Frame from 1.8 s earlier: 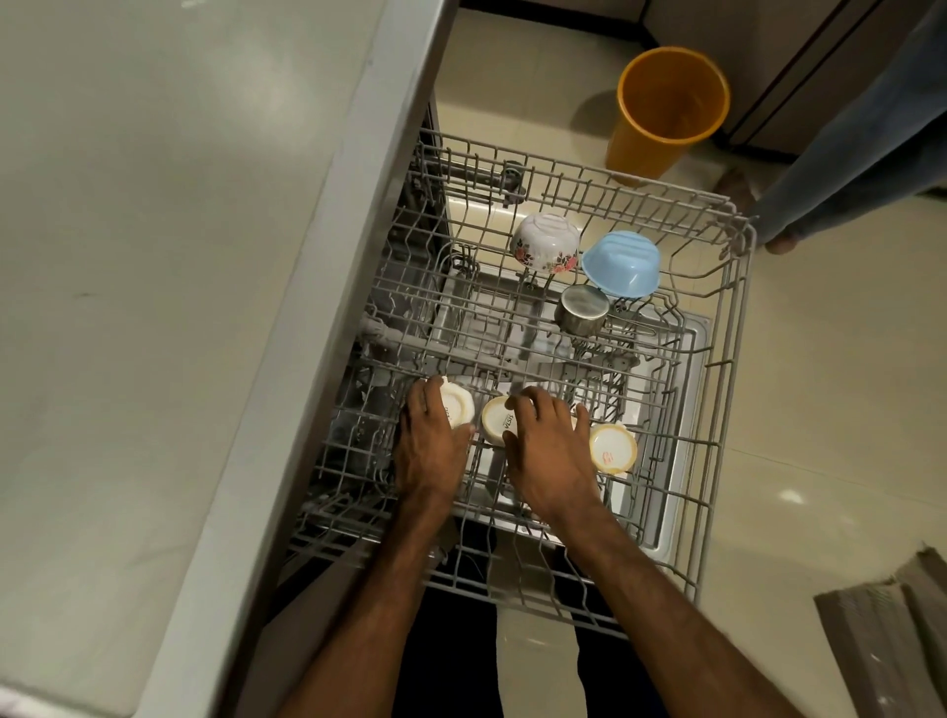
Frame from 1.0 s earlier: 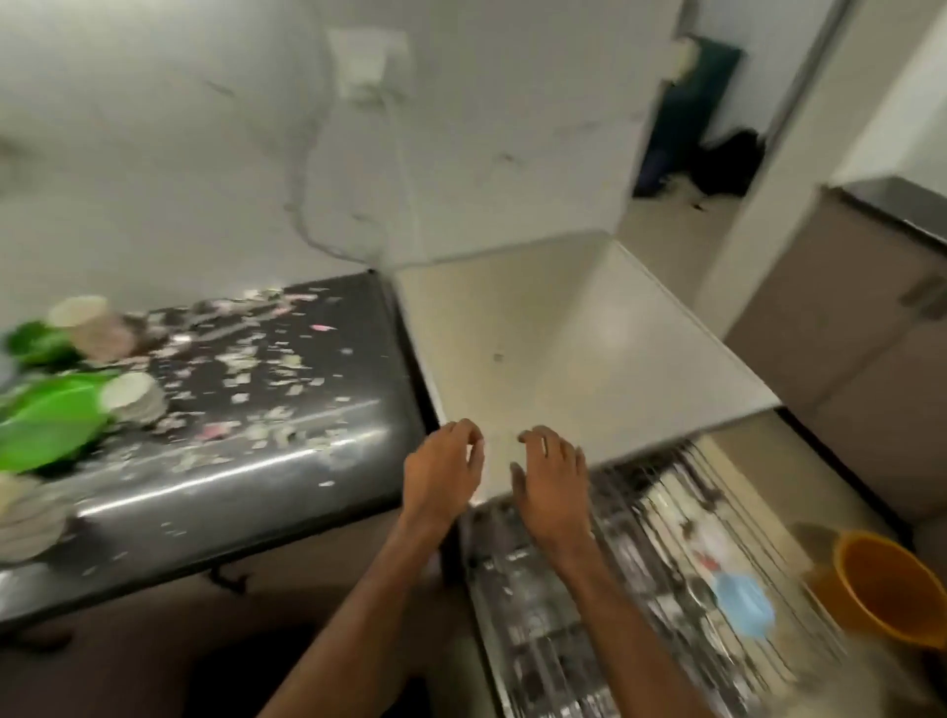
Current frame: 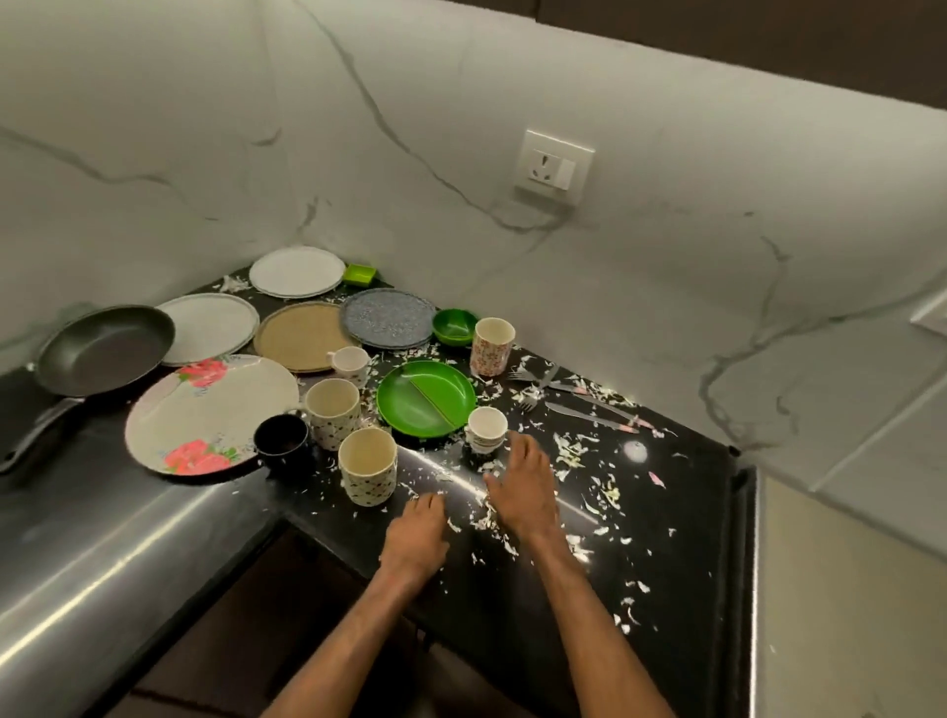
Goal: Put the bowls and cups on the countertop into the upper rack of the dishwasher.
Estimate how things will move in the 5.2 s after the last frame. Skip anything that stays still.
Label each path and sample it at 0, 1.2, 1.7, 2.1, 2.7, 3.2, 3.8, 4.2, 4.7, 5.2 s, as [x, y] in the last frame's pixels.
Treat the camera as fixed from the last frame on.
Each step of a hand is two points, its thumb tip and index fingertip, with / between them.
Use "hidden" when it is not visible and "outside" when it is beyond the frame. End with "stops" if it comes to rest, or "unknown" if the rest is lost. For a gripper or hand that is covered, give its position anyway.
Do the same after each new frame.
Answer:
small white teacup: [485, 429] [563, 568] outside outside outside outside outside stops
left hand: [445, 539]/[441, 495] [555, 580]/[557, 556] outside outside outside outside outside outside outside [350, 528]/[349, 528]
right hand: [486, 471]/[514, 429] [585, 576]/[584, 550] outside outside outside outside outside outside outside [416, 578]/[431, 554]

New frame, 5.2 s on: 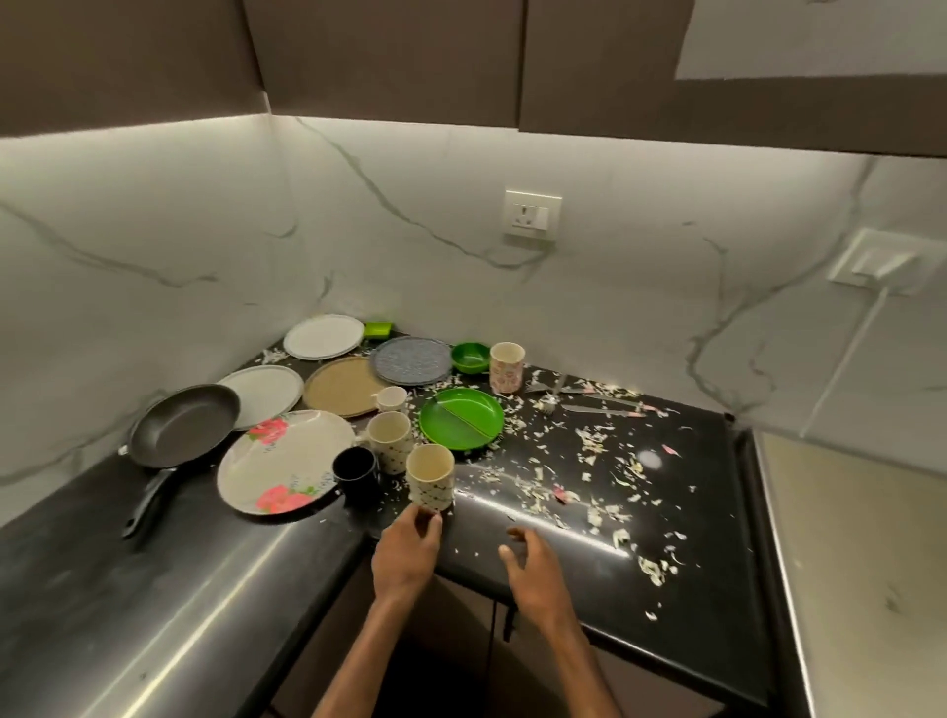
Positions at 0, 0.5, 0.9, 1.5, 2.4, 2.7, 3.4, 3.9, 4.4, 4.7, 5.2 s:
cream mug with black pattern: [431, 477] [432, 475] [439, 477] [540, 481] outside outside outside outside outside outside outside
left hand: [436, 516]/[434, 518] [431, 501]/[410, 478] [461, 512]/[428, 461] [543, 506]/[530, 457] outside outside outside outside outside outside outside
right hand: [497, 545]/[503, 528] [435, 492]/[454, 441] [441, 497]/[448, 451] [530, 484]/[553, 465] outside outside outside outside outside outside outside

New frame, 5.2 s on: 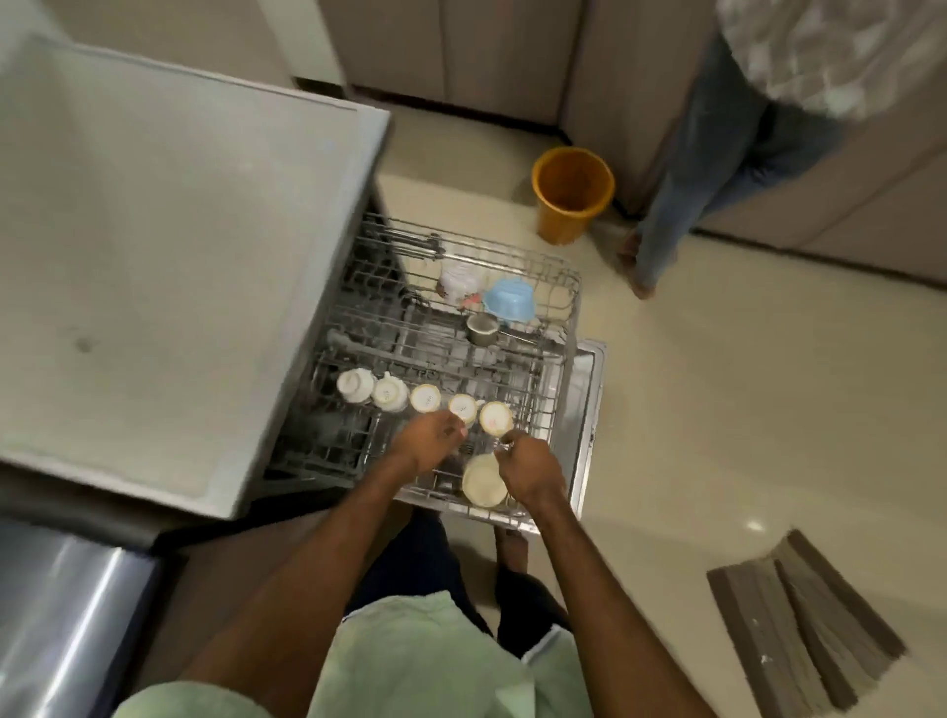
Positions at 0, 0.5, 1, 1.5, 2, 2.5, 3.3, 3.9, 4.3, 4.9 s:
cream mug with black pattern: outside outside outside outside outside outside outside [160, 579] [377, 420] [445, 456]
left hand: [462, 432]/[457, 432] [122, 606]/[141, 593] outside outside outside outside outside [151, 668]/[77, 594] [383, 429]/[364, 408] [444, 452]/[446, 439]
right hand: [498, 445]/[502, 442] [211, 581]/[217, 572] outside outside outside outside outside [165, 558]/[148, 620] [380, 440]/[390, 410] [435, 453]/[452, 448]

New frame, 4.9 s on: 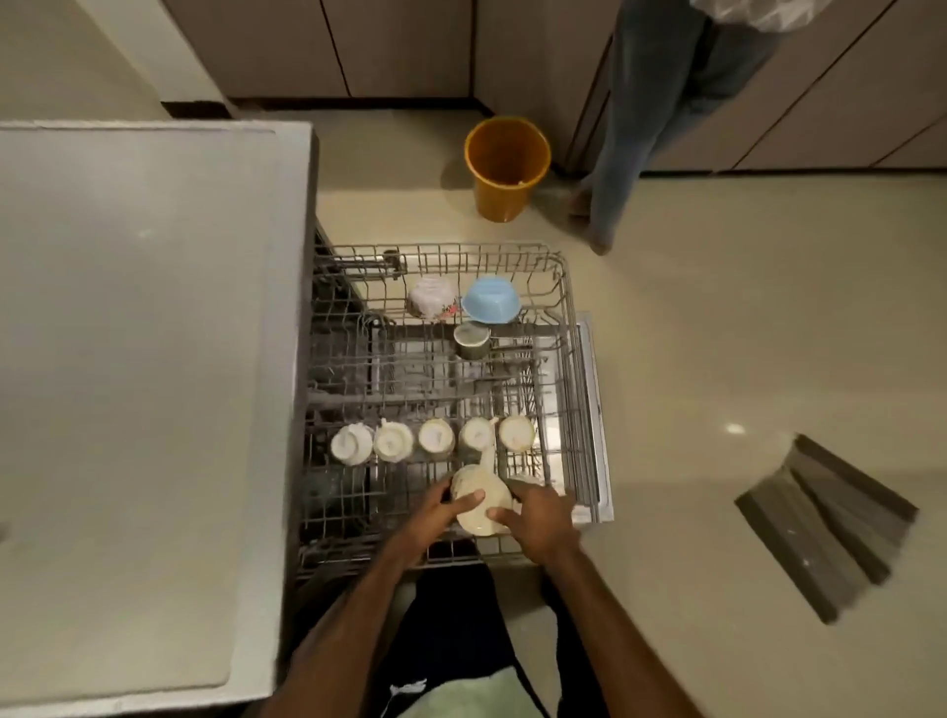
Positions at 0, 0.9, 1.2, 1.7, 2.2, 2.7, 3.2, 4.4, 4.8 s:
cream mug with black pattern: [479, 497] [465, 508] stops
dark blue cup: outside outside outside outside outside outside outside outside [382, 603]
left hand: [484, 500]/[477, 480] [468, 506]/[463, 485] [445, 501]/[438, 489] [341, 574]/[349, 561] outside unknown
right hand: [478, 507]/[490, 490] [500, 518]/[491, 483] [497, 522]/[498, 486] [385, 559]/[376, 526] outside outside outside outside [413, 607]/[422, 607]

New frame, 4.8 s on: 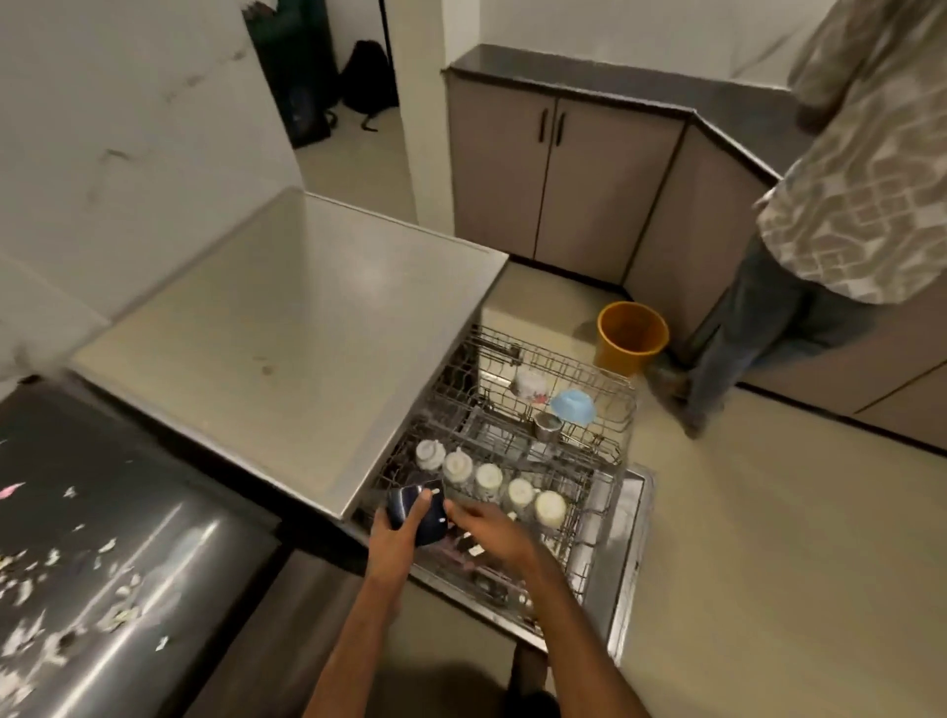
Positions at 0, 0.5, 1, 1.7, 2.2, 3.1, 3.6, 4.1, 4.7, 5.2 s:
dark blue cup: [419, 512] [439, 481] [447, 505] [448, 527] stops
left hand: [429, 500]/[411, 499] [462, 494]/[431, 483] [460, 492]/[417, 502] [460, 500]/[427, 520] [450, 519]/[444, 499] [437, 509]/[428, 499] [231, 509]/[241, 500] outside outside outside
right hand: [443, 504]/[442, 524] [504, 508]/[507, 515] [498, 530]/[495, 530] [493, 538]/[490, 541] [493, 544]/[494, 542] [496, 517]/[498, 516] [255, 522]/[246, 510] outside outside outside

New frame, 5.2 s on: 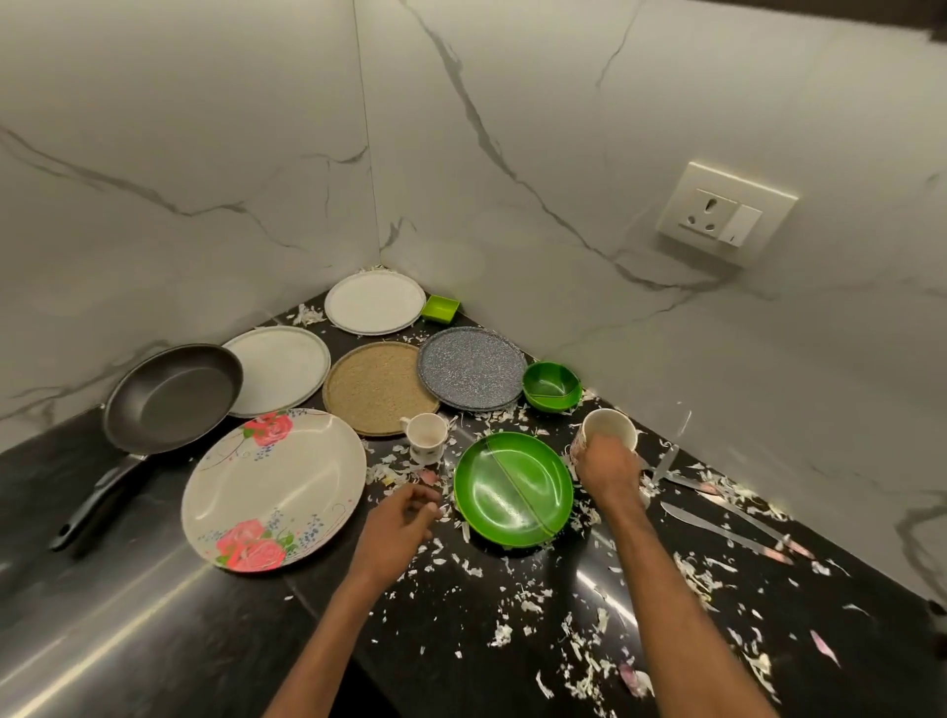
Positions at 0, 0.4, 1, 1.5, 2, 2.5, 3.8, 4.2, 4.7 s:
white mug with red flowers: [605, 440] [617, 513] outside outside outside outside outside outside outside
left hand: [434, 505]/[439, 499] [490, 509]/[497, 502] outside outside outside outside outside outside outside
right hand: [589, 448]/[592, 453] [585, 551]/[595, 543] outside outside outside outside outside outside outside

